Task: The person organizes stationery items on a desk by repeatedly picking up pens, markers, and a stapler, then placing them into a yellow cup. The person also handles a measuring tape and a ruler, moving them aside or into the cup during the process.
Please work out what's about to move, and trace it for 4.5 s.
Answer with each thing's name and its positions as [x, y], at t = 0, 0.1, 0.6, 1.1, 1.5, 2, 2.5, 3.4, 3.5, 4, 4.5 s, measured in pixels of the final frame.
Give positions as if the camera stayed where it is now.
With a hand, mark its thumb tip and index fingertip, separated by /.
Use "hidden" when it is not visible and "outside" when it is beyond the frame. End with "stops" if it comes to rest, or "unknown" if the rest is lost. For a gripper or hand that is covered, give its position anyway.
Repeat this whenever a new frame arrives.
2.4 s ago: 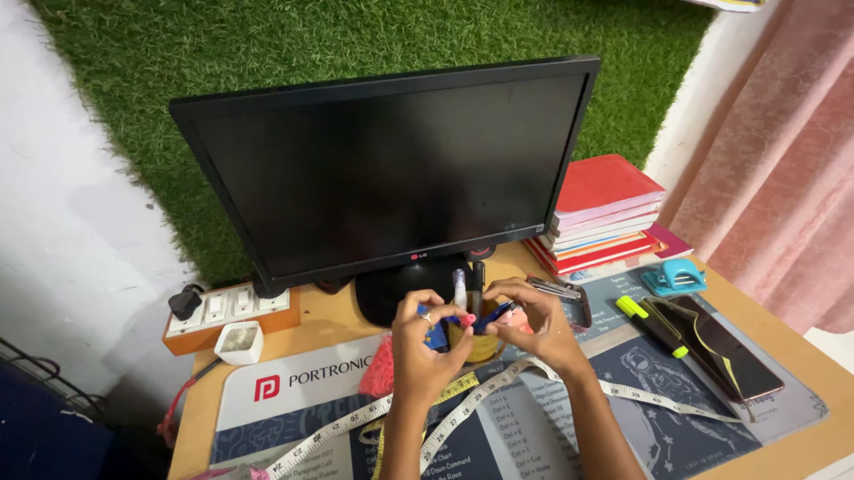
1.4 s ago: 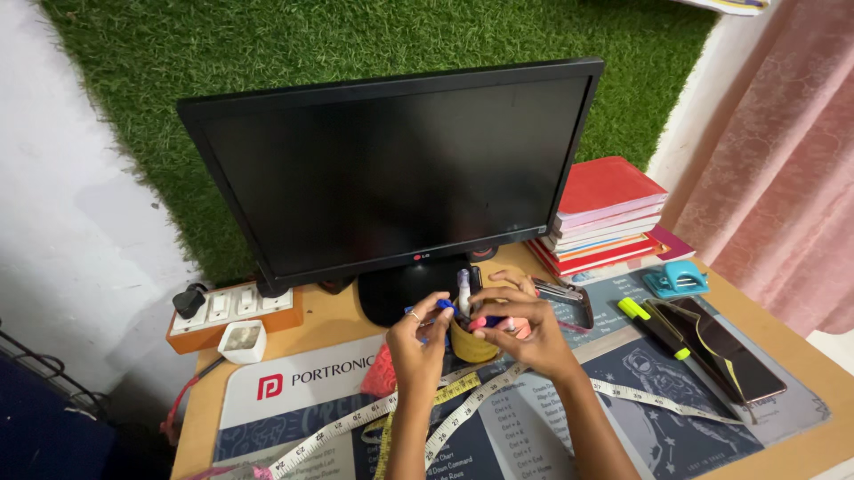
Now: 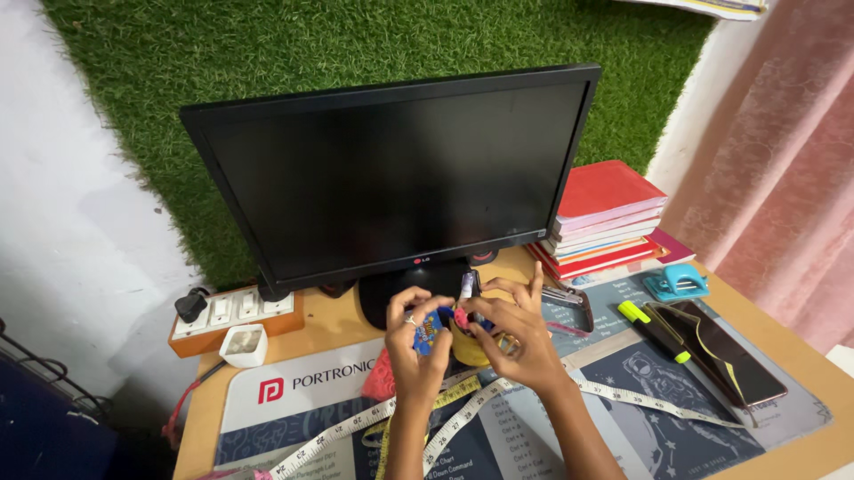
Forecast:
blue-capped pen: [447, 313] [447, 313] [449, 311] [449, 311] [449, 311] [449, 311] [453, 314] stops
left hand: [448, 324]/[449, 301] [460, 328]/[453, 310] [459, 323]/[450, 316] [459, 325]/[446, 314] [490, 327]/[478, 310] [491, 324]/[475, 304] [468, 309]/[459, 298] [449, 305]/[452, 302] [445, 306]/[449, 304] [451, 306]/[453, 309] [443, 305]/[445, 304]
right hand: [472, 327]/[466, 310] [477, 324]/[466, 304] [511, 300]/[509, 285] [522, 292]/[512, 282] [526, 292]/[523, 285] [518, 293]/[497, 304] [519, 295]/[499, 305] [518, 295]/[500, 304] [518, 296]/[498, 305] [505, 312]/[494, 306] [501, 315]/[492, 307]

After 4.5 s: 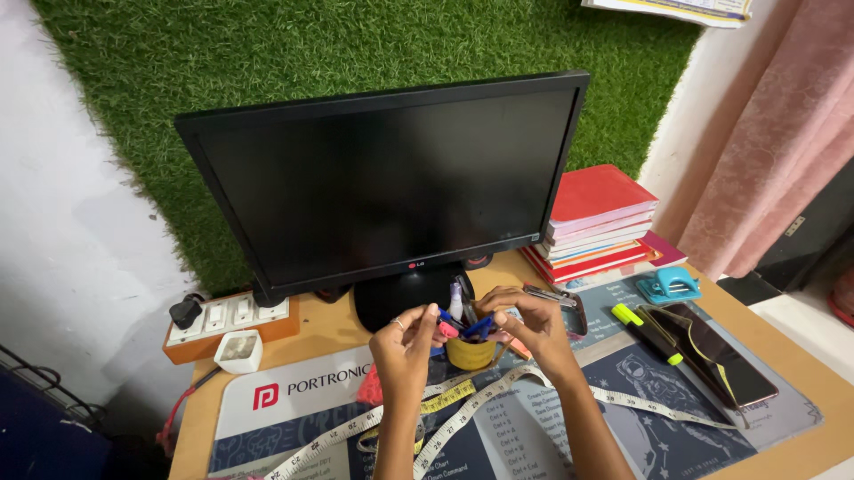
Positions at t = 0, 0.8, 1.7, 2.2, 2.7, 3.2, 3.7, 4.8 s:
silver-grey pen: hidden [501, 319] [505, 321] [504, 320] [505, 313] [545, 301] [495, 316] [470, 325]
left hand: [434, 308]/[437, 306] [475, 333]/[466, 313] [495, 337]/[484, 319] [500, 336]/[488, 319] [490, 321]/[485, 311] [462, 319]/[449, 300] [461, 318]/[457, 307] [482, 330]/[469, 315]
right hand: [493, 317]/[484, 309] [508, 326]/[506, 305] [498, 332]/[499, 314] [499, 329]/[501, 310] [505, 322]/[505, 302] [564, 292]/[568, 275] [512, 304]/[520, 281] [508, 298]/[503, 286]

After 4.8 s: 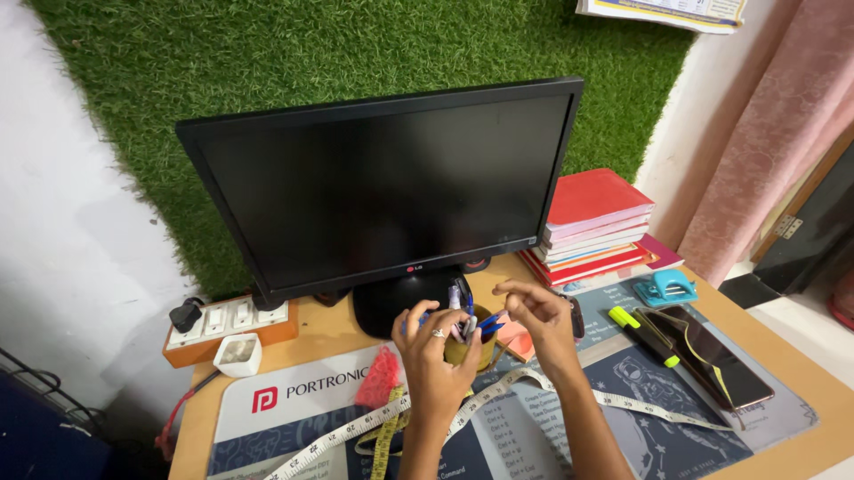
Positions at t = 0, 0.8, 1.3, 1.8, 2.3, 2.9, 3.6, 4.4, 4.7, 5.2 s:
blue ballpoint pen: [488, 323] [488, 323] [485, 308] [479, 309] [460, 314] stops
blue ballpoint pen: [491, 329] hidden hidden hidden [478, 317] [477, 317] [483, 330] [485, 326] [482, 323] [489, 324]
silver-grey pen: [468, 327] [462, 324] [451, 325] stops
left hand: [480, 331]/[467, 317] [470, 327]/[461, 313] [465, 328]/[457, 310] [465, 329]/[444, 292] [470, 333]/[450, 295] [468, 333]/[450, 295] [467, 331]/[447, 294] [467, 339]/[450, 298] [462, 335]/[440, 307] [465, 338]/[442, 308]
right hand: [506, 300]/[501, 288] [473, 325]/[473, 307] [487, 308]/[488, 298] [474, 321]/[478, 298] [484, 315]/[485, 298] [483, 311]/[492, 293] [486, 320]/[488, 306] [498, 329]/[497, 319] [492, 326]/[494, 317] [496, 316]/[498, 298]

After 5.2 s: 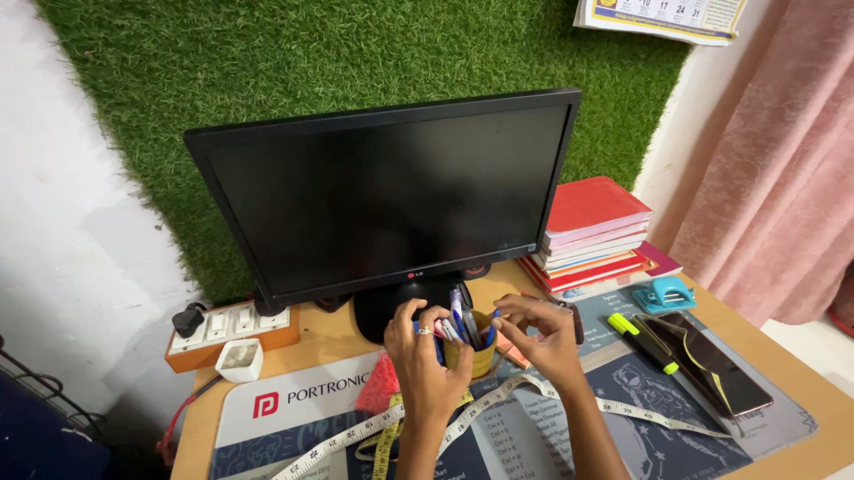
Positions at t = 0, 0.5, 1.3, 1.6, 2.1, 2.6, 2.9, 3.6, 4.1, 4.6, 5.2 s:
blue ballpoint pen: [460, 324] [458, 322] [457, 315] [458, 315] [460, 317] [489, 319] [493, 315] [490, 315] [492, 312] [484, 330] [484, 330]
blue ballpoint pen: [490, 331] [465, 332] [468, 320] [469, 320] [471, 325] [491, 323] [496, 319] [494, 316] [490, 326] [486, 335] [486, 335]
black-capped marker: [470, 317] [470, 317] [470, 317] [470, 317] [470, 317] [470, 317] [470, 317] [470, 317] [470, 317] [461, 312] [475, 285]
left hand: [466, 345]/[443, 315] [464, 342]/[443, 314] [464, 343]/[440, 305] [471, 347]/[437, 295] [467, 341]/[432, 292] [464, 344]/[417, 295] [466, 346]/[409, 295] [464, 334]/[420, 298] [467, 339]/[426, 301] [456, 334]/[422, 302] [457, 341]/[441, 313]
right hand: [497, 323]/[498, 305] [495, 328]/[496, 301] [463, 335]/[456, 292] [460, 329]/[468, 297] [456, 328]/[466, 304] [476, 323]/[478, 304] [482, 317]/[516, 271] [479, 322]/[483, 315] [481, 308]/[488, 292] [465, 311]/[465, 295] [479, 291]/[487, 269]

